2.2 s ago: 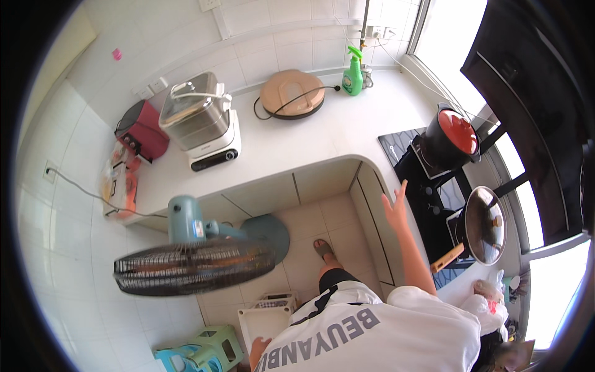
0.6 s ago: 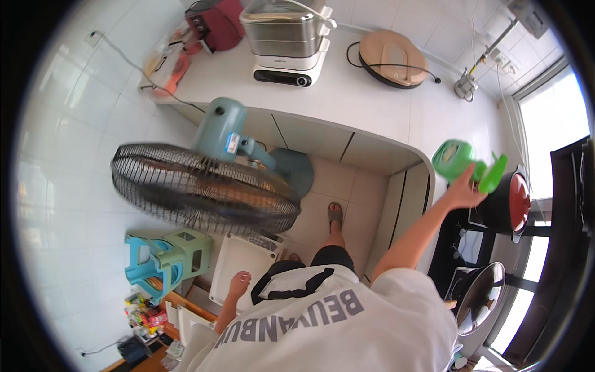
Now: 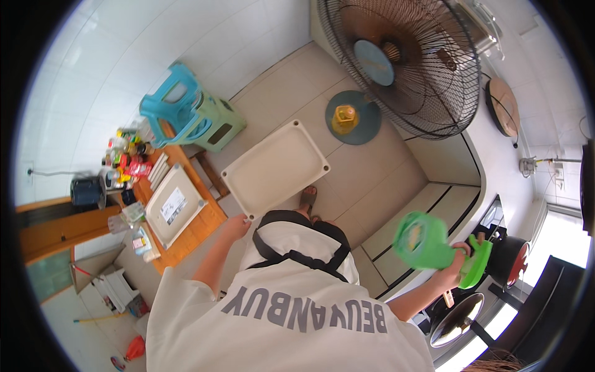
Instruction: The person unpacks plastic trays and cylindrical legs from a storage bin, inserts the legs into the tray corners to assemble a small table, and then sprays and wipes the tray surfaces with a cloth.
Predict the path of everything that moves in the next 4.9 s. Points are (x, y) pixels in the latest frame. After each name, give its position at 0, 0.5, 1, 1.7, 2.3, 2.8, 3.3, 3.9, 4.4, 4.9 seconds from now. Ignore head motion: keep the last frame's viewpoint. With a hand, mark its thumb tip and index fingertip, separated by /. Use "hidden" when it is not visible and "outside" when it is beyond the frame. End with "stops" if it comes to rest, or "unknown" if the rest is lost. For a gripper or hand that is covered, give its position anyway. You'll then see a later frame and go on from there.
green spray bottle: (437, 247) (341, 275) (225, 264) (142, 265) (142, 244) (155, 224) (176, 225) (179, 225) (162, 230) (175, 225)
left hand: (249, 223)/(246, 219) (232, 264)/(228, 260) (200, 272)/(197, 268) (174, 278)/(173, 273) (82, 346)/(73, 338) (117, 314)/(109, 304) unknown
right hand: (461, 251)/(477, 239) (363, 251)/(371, 243) (238, 250)/(241, 236) (145, 250)/(139, 235) (149, 235)/(138, 230) (156, 217)/(145, 207) (174, 216)/(171, 211) (184, 218)/(183, 212) (171, 225)/(171, 219) (173, 207)/(173, 202)

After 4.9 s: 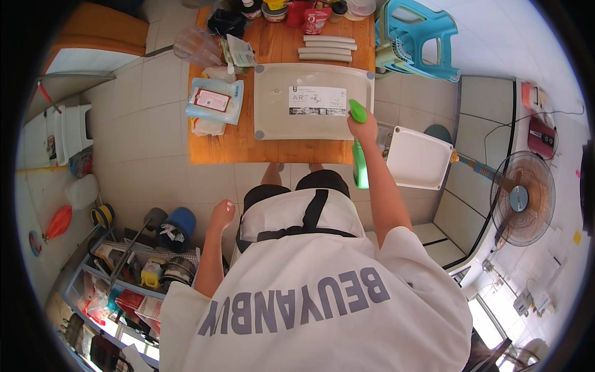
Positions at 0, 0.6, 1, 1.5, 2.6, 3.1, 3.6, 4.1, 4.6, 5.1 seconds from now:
green spray bottle: (359, 149) (336, 155) (354, 138) (355, 141) (321, 123) (377, 166) (339, 170) (396, 191) (408, 208) (416, 199)
left hand: (233, 205)/(231, 205) (239, 199)/(238, 200) (242, 200)/(241, 200) (251, 193)/(250, 192) (250, 200)/(249, 202) (251, 201)/(250, 203) (292, 188)/(288, 174) (255, 186)/(246, 172) (291, 181)/(283, 166) (491, 305)/(502, 293)
right hand: (350, 118)/(353, 112) (327, 149)/(329, 142) (348, 131)/(349, 122) (344, 108)/(345, 103) (316, 124)/(317, 117) (369, 139)/(372, 132) (331, 173)/(331, 155) (392, 177)/(399, 165) (415, 183)/(417, 179) (429, 172)/(429, 171)

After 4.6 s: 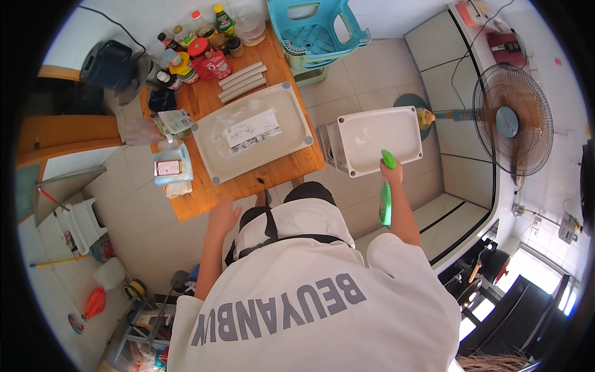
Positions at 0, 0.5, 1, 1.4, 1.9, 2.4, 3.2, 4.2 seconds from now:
green spray bottle: (387, 191) (396, 177) (412, 187) (404, 198) (408, 209) (392, 210) (401, 217) (199, 196)
left hand: (240, 210)/(232, 200) (391, 304)/(431, 277) (517, 323)/(515, 314) (497, 341)/(515, 325) (402, 305)/(431, 281) (265, 223)/(277, 192) (198, 228)/(205, 204) (216, 198)/(196, 188)
right hand: (382, 163)/(384, 158) (397, 145)/(397, 143) (414, 156)/(415, 154) (404, 168)/(405, 165) (407, 178)/(408, 175) (385, 183)/(386, 180) (402, 182)/(404, 181) (194, 216)/(178, 182)

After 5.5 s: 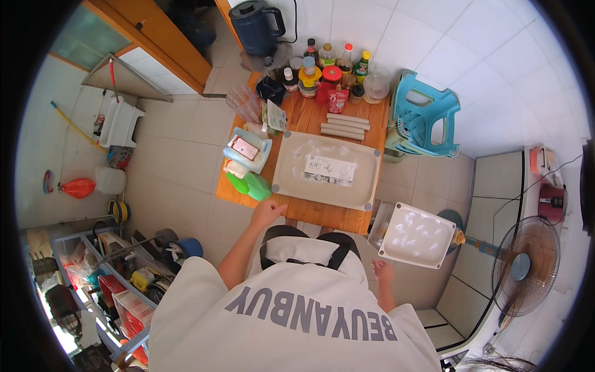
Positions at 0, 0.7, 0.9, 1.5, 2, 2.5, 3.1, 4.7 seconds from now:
mauve cleaning cloth: hidden hidden outside outside outside outside outside (347, 253)
left hand: (284, 209)/(276, 215) (313, 228)/(317, 224) (296, 236)/(294, 231) (309, 318)/(314, 313) (246, 358)/(255, 359) (241, 360)/(250, 362) (240, 361)/(250, 361) (287, 206)/(290, 207)
right hand: (373, 259)/(374, 264) (360, 255)/(367, 248) (333, 284)/(339, 280) (282, 328)/(290, 330) (209, 339)/(195, 338) outside outside (360, 252)/(353, 245)

